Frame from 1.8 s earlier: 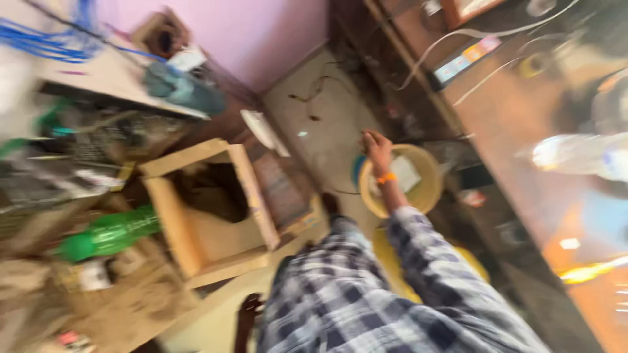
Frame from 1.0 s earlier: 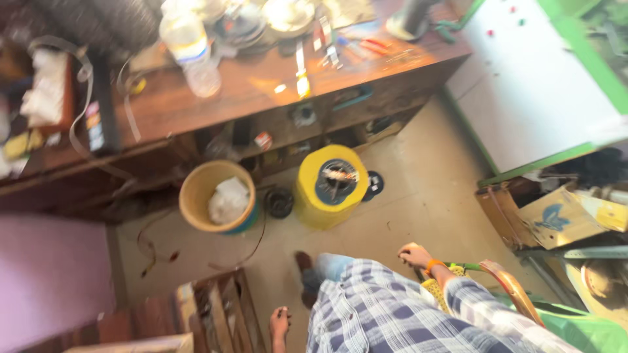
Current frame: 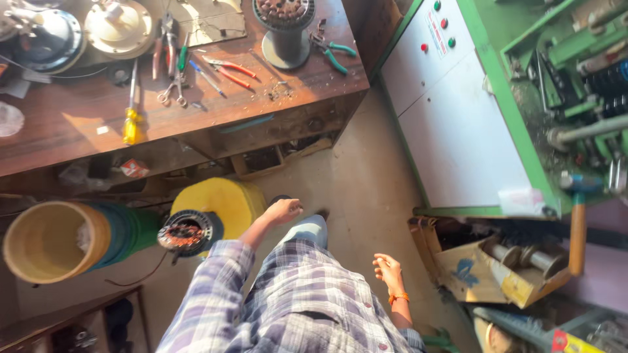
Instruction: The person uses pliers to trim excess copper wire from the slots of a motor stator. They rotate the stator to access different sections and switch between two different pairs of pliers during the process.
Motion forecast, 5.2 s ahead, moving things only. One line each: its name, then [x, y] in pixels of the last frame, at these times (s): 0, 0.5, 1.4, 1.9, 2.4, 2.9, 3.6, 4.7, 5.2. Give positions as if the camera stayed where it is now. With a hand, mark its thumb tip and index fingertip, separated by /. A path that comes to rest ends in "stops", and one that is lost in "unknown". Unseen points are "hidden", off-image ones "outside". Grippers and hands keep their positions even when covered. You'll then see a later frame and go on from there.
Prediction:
teal-handled pliers: [332, 50] [332, 50] [326, 50] [338, 12] [313, 9] [316, 8] outside [322, 72] [342, 75]
motor stator with copper windings: [284, 10] [284, 10] [284, 10] [284, 10] [289, 17] [287, 17] [291, 17] [291, 22] [292, 11]
left hand: [304, 211]/[304, 206] [299, 188]/[294, 187] [287, 225]/[284, 231] [249, 106]/[254, 106] [278, 23]/[275, 27] [273, 29]/[268, 35] [284, 46]/[244, 30] [282, 45]/[238, 29] [304, 66]/[274, 35]
right hand: [375, 254]/[370, 250] [369, 100]/[368, 97] [317, 84]/[313, 73] [358, 71]/[355, 62] [333, 82]/[330, 73] [332, 83]/[328, 78] [328, 87]/[327, 96] [330, 122]/[322, 115] [345, 116]/[351, 117]

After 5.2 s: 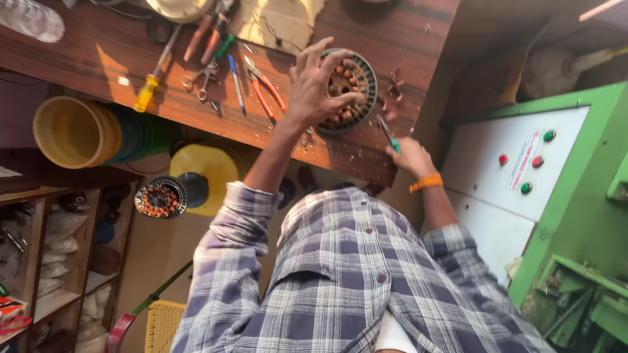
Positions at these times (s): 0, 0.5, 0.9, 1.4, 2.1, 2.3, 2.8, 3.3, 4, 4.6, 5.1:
teal-handled pliers: [391, 138] [380, 138] [386, 136] [385, 129] [387, 137] [384, 135] [378, 133] [382, 135] [364, 144] [396, 123] [392, 124]
left hand: [358, 104]/[345, 55] [353, 120]/[349, 47] [360, 112]/[345, 38] [352, 42]/[344, 47] [357, 43]/[349, 51] [358, 43]/[350, 50] [360, 45]/[350, 51] [360, 41]/[350, 50] [350, 42]/[339, 48] [342, 48]/[335, 48] [332, 42]/[323, 34]
right hand: [388, 151]/[395, 153] [385, 137]/[388, 128] [388, 143]/[392, 127] [385, 133]/[386, 115] [391, 143]/[390, 125] [386, 142]/[387, 123] [385, 139]/[388, 125] [378, 144]/[373, 141] [375, 156]/[373, 145] [389, 126]/[399, 127] [400, 135]/[401, 121]

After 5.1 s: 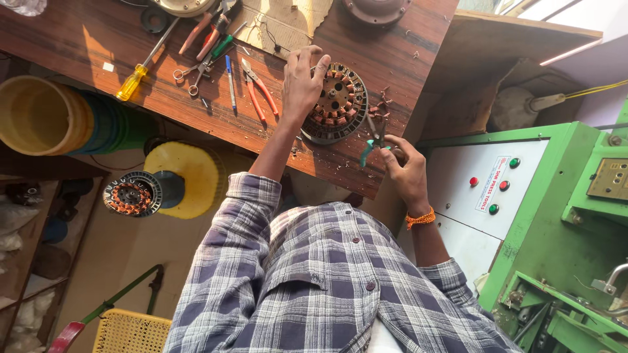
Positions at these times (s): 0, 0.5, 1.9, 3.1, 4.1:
teal-handled pliers: [377, 140] [363, 140] [379, 151] [364, 145] [357, 155]
left hand: [326, 57]/[318, 48] [344, 71]/[334, 58] [347, 70]/[324, 59] [329, 61]/[326, 43] [345, 84]/[317, 45]
right hand: [383, 151]/[385, 138] [364, 144]/[368, 132] [368, 160]/[371, 162] [365, 151]/[367, 132] [356, 161]/[352, 169]

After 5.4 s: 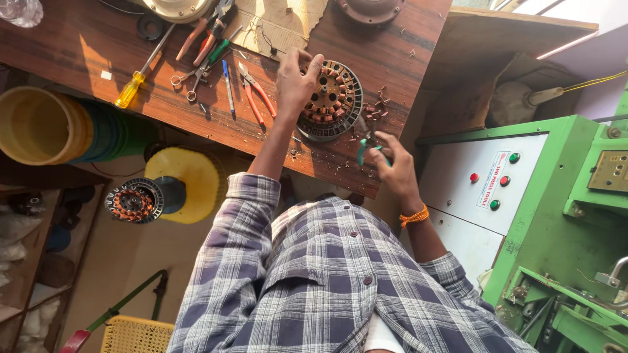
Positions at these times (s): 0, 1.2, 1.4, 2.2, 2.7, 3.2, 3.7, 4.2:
teal-handled pliers: [369, 141] [349, 150] [330, 156] [377, 144] [364, 143] [362, 140] [359, 140] [356, 148]
left hand: [321, 58]/[306, 61] [337, 82]/[303, 44] [340, 81]/[303, 43] [310, 62]/[297, 49] [335, 79]/[328, 54] [336, 77]/[333, 60] [343, 79]/[325, 53] [338, 76]/[310, 50]
right hand: [373, 152]/[377, 134] [338, 169]/[334, 168] [341, 169]/[339, 163] [379, 152]/[384, 139] [367, 151]/[366, 135] [359, 143]/[360, 124] [353, 152]/[355, 155] [363, 150]/[357, 163]

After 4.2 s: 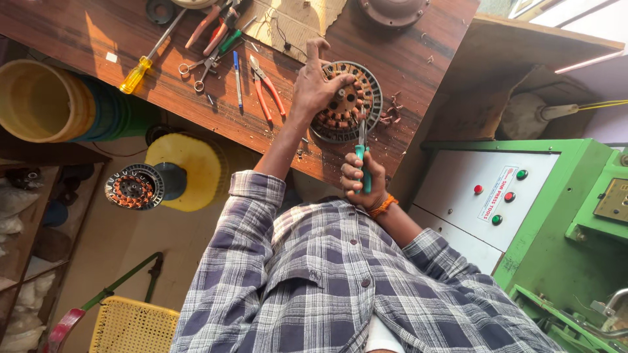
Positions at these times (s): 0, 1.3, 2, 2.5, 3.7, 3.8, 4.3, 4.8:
teal-handled pliers: [362, 150] [385, 162] [376, 143] [371, 151] [366, 164] [370, 163] [358, 163] [364, 157]
left hand: [351, 75]/[324, 45] [324, 75]/[308, 63] [329, 60]/[325, 54] [345, 76]/[342, 57] [366, 91]/[329, 28] [363, 91]/[328, 34] [355, 86]/[321, 35] [355, 86]/[326, 37]
right hand: [369, 153]/[362, 166] [376, 170]/[382, 168] [380, 153]/[382, 137] [377, 159]/[376, 143] [371, 166]/[363, 175] [374, 166]/[370, 175] [346, 178]/[346, 179] [358, 165]/[359, 161]

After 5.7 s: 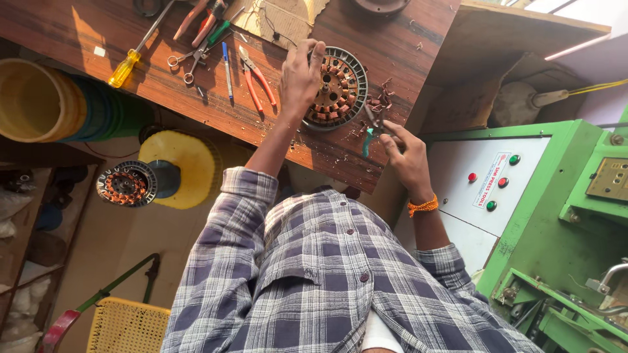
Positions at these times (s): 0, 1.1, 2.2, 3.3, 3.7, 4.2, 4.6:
teal-handled pliers: [374, 130] [360, 136] [373, 140] [396, 151] [387, 145] [361, 148] [352, 144]
motor stator with copper windings: [332, 86] [336, 91] [348, 86] [340, 95] stops
left hand: [322, 45]/[315, 43] [338, 46]/[333, 48] [341, 40]/[335, 35] [334, 48]/[321, 40] [282, 79]/[283, 82] [328, 57]/[323, 45] [346, 55]/[329, 54]
right hand: [382, 137]/[385, 120] [364, 143]/[365, 126] [366, 156]/[361, 157] [387, 156]/[398, 159] [393, 149]/[393, 140] [361, 155]/[366, 139] [353, 150]/[356, 134]

